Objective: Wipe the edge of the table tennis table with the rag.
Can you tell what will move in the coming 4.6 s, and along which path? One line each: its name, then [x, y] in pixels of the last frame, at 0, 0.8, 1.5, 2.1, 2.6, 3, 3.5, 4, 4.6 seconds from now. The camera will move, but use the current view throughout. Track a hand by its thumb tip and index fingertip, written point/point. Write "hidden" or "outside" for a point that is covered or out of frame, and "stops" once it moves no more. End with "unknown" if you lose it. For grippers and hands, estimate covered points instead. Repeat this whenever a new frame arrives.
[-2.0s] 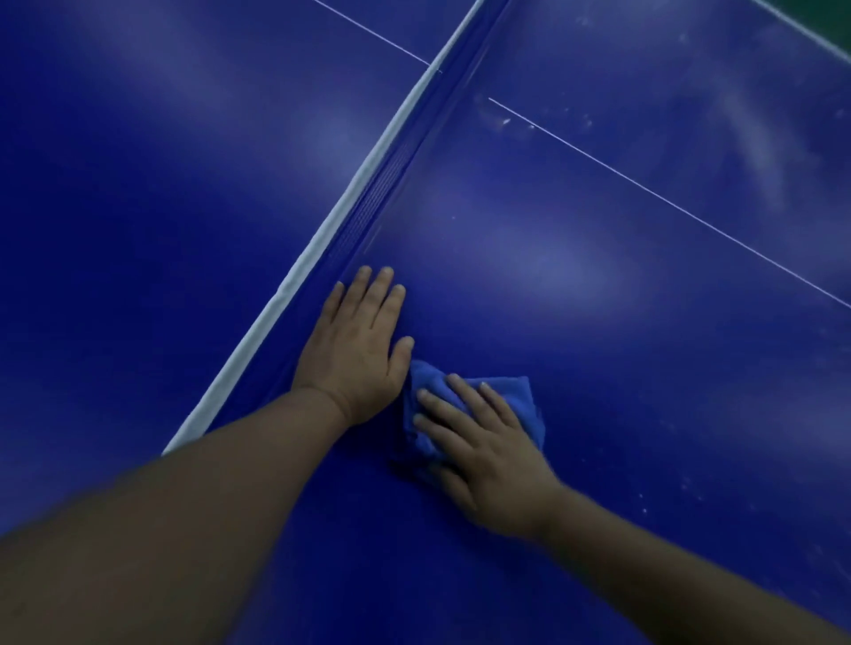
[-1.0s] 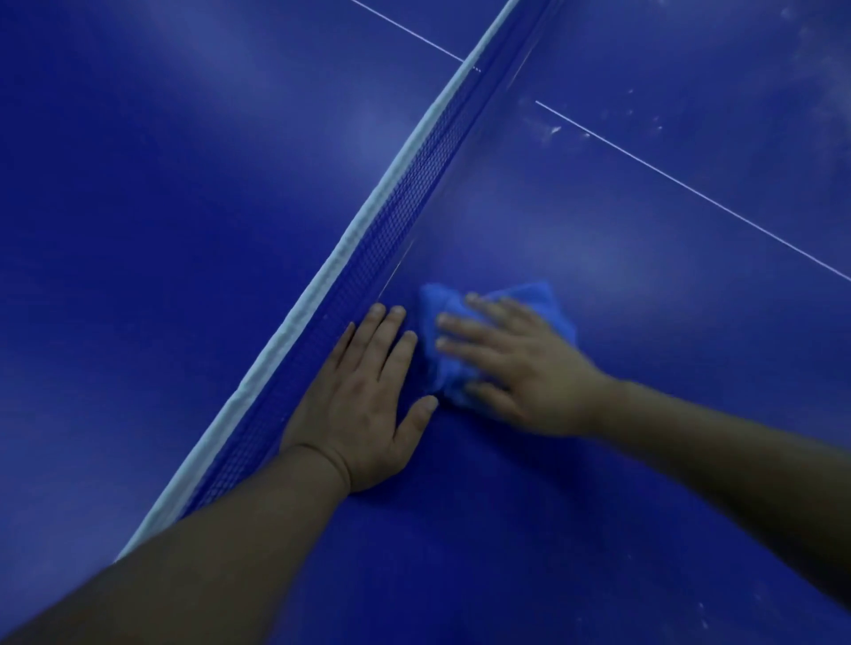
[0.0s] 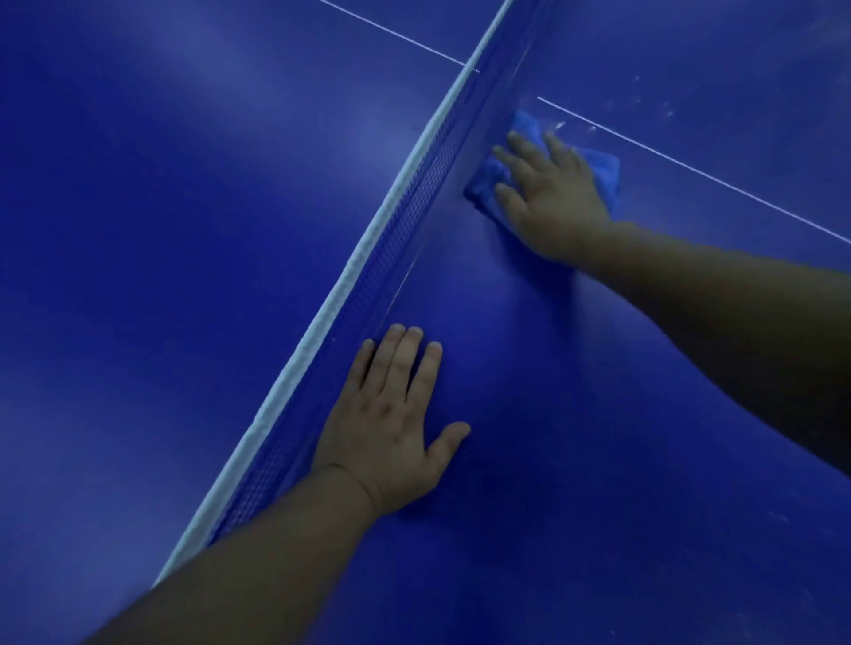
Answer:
blue folded rag: [543, 180] [540, 145] [509, 150] [549, 173] [593, 209] [785, 247] [782, 257] [775, 261] [754, 338]
left hand: [459, 418]/[425, 346] [520, 314]/[487, 261] [515, 316]/[496, 256] [517, 314]/[491, 255] [515, 314]/[489, 255] [516, 310]/[491, 253] [517, 309]/[493, 252] [522, 311]/[494, 253] [522, 374]/[500, 296]
right hand: [494, 183]/[496, 150] [499, 138]/[500, 110] [459, 137]/[469, 109] [506, 163]/[516, 131] [549, 200]/[575, 164] [760, 195]/[820, 211] [730, 216]/[799, 209] [726, 237]/[746, 204] [696, 329]/[711, 280]

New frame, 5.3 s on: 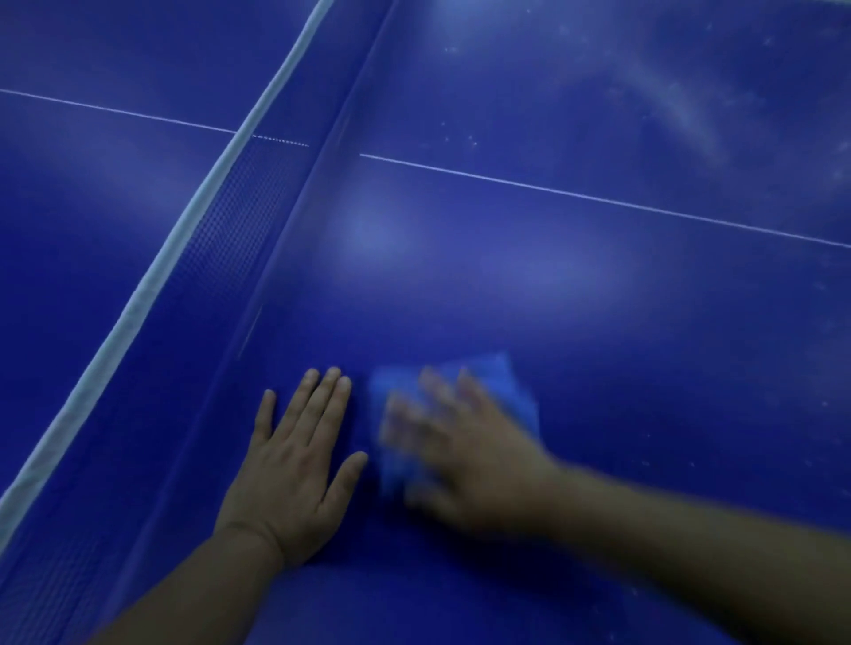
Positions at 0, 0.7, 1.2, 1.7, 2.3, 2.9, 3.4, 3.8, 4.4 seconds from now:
blue folded rag: [452, 426] [461, 513] [455, 565] outside outside outside outside outside outside
left hand: [359, 446]/[343, 385] [357, 452]/[351, 392] [363, 460]/[346, 376] outside outside outside outside outside outside
right hand: [411, 480]/[391, 416] [388, 491]/[368, 437] outside/[377, 550] outside/[412, 586] outside outside outside outside outside

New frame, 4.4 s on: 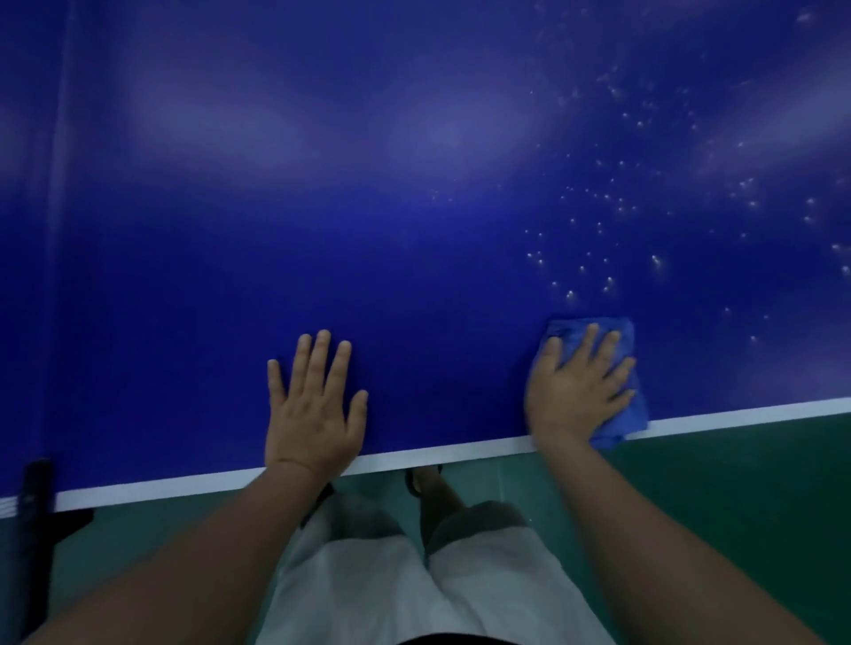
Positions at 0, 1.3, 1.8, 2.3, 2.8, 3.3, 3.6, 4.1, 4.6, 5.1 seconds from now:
blue folded rag: [592, 379] [415, 342] [405, 311] [410, 250] [434, 75] [434, 52] [417, 105] [409, 23] outside [301, 15]
left hand: [360, 392]/[338, 342] [360, 384]/[324, 342] [346, 341]/[316, 308] [325, 192]/[295, 158] [320, 151]/[289, 114] [318, 149]/[289, 115] [362, 98]/[336, 74] [375, 103]/[339, 68] [374, 112]/[338, 84] [370, 122]/[343, 87]
right hand: [554, 343]/[594, 329] [419, 396]/[379, 372] [384, 359]/[354, 323] [376, 296]/[360, 258] [392, 76]/[405, 52] [390, 51]/[402, 29] [387, 136]/[378, 110] [372, 36]/[367, 15] outside [263, 22]/[254, 2]

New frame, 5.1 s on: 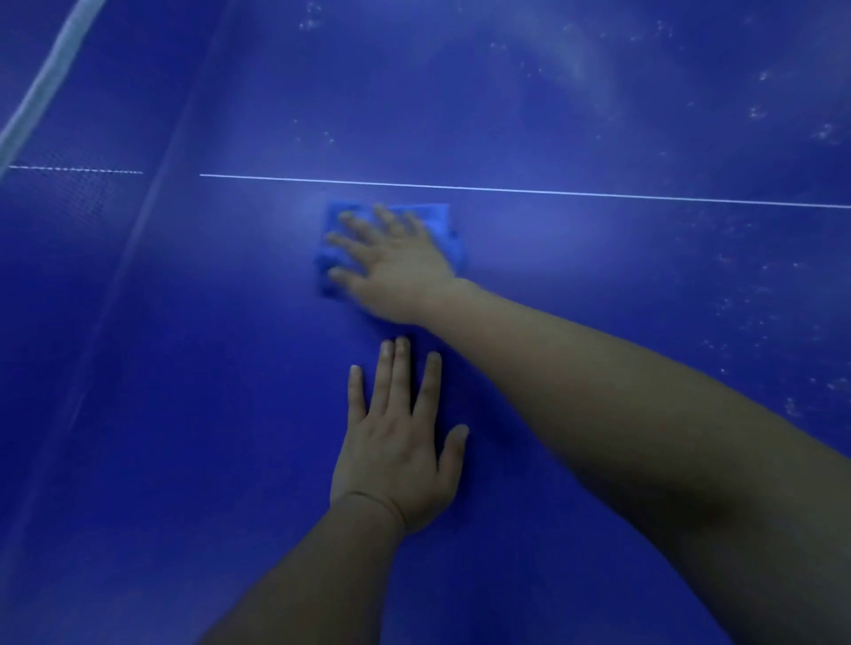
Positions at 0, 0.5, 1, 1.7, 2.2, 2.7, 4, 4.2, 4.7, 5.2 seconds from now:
blue folded rag: [390, 251] [482, 277] [610, 263] [617, 482] [633, 467] [629, 335] outside outside outside outside
left hand: [458, 422]/[427, 355] [453, 424]/[426, 362] [455, 423]/[429, 358] [455, 422]/[429, 357] [457, 421]/[430, 354] [457, 420]/[430, 355] outside/[444, 564] outside/[445, 571] outside/[450, 575] outside/[438, 592]
right hand: [338, 269]/[335, 234] [426, 290]/[434, 245] [554, 245]/[585, 207] [628, 570]/[567, 510] [609, 538]/[562, 472] [561, 340]/[574, 289] outside outside outside outside

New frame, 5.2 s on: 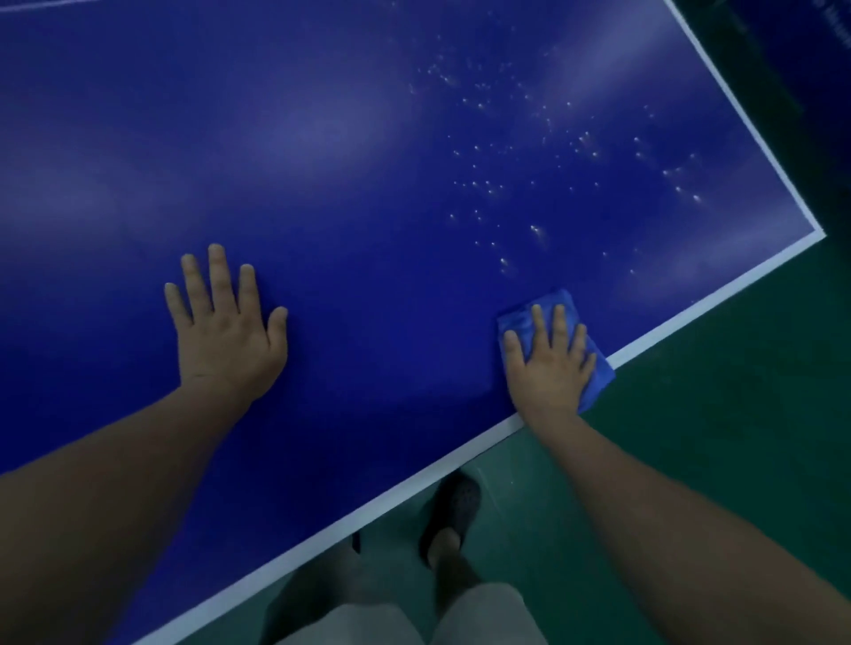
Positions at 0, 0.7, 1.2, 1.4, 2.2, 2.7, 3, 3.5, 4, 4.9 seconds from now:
blue folded rag: [555, 352] [542, 340] [599, 311] [613, 297] [604, 192] [591, 209] [516, 315] [529, 155] [561, 158] [387, 185]
left hand: [276, 308]/[236, 268] [445, 344]/[406, 312] [444, 346]/[406, 314] [443, 345]/[407, 314] [441, 345]/[409, 315] [441, 345]/[408, 314] [442, 347]/[408, 316] [431, 343]/[399, 311] [377, 221]/[344, 190] [368, 215]/[323, 188]
right hand: [513, 332]/[542, 307] [501, 359]/[507, 315] [558, 314]/[567, 281] [578, 314]/[574, 278] [572, 170]/[587, 156] [554, 209]/[557, 183] [494, 361]/[471, 323] [489, 148]/[502, 123] [523, 146]/[539, 125] [367, 231]/[338, 203]

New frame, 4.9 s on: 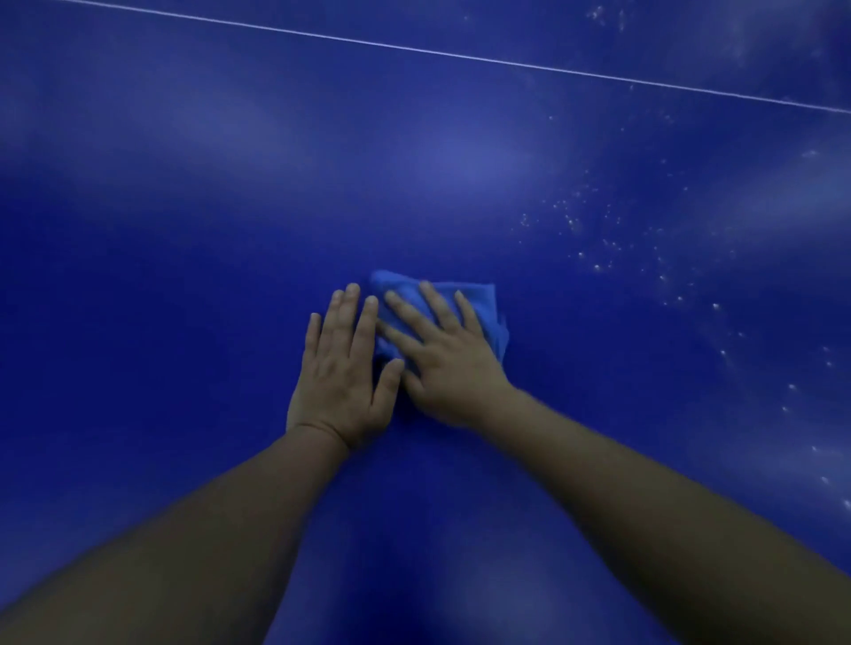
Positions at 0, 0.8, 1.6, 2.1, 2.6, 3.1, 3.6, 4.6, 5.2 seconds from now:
blue folded rag: [439, 323] [665, 270] [477, 284] [632, 190] [726, 240] [624, 150] [491, 123] [584, 124] [608, 136]
left hand: [395, 355]/[366, 299] [405, 347]/[372, 304] [428, 248]/[396, 200] [428, 246]/[403, 208] [433, 248]/[397, 210] [465, 209]/[431, 176] [458, 215]/[426, 183] [467, 212]/[442, 173] [537, 250]/[519, 211]
right hand: [389, 366]/[377, 318] [616, 257]/[631, 229] [433, 324]/[418, 281] [586, 162]/[615, 141] [689, 207]/[719, 198] [579, 144]/[584, 125] [454, 133]/[443, 110] [541, 103]/[562, 78] [563, 124]/[581, 96]

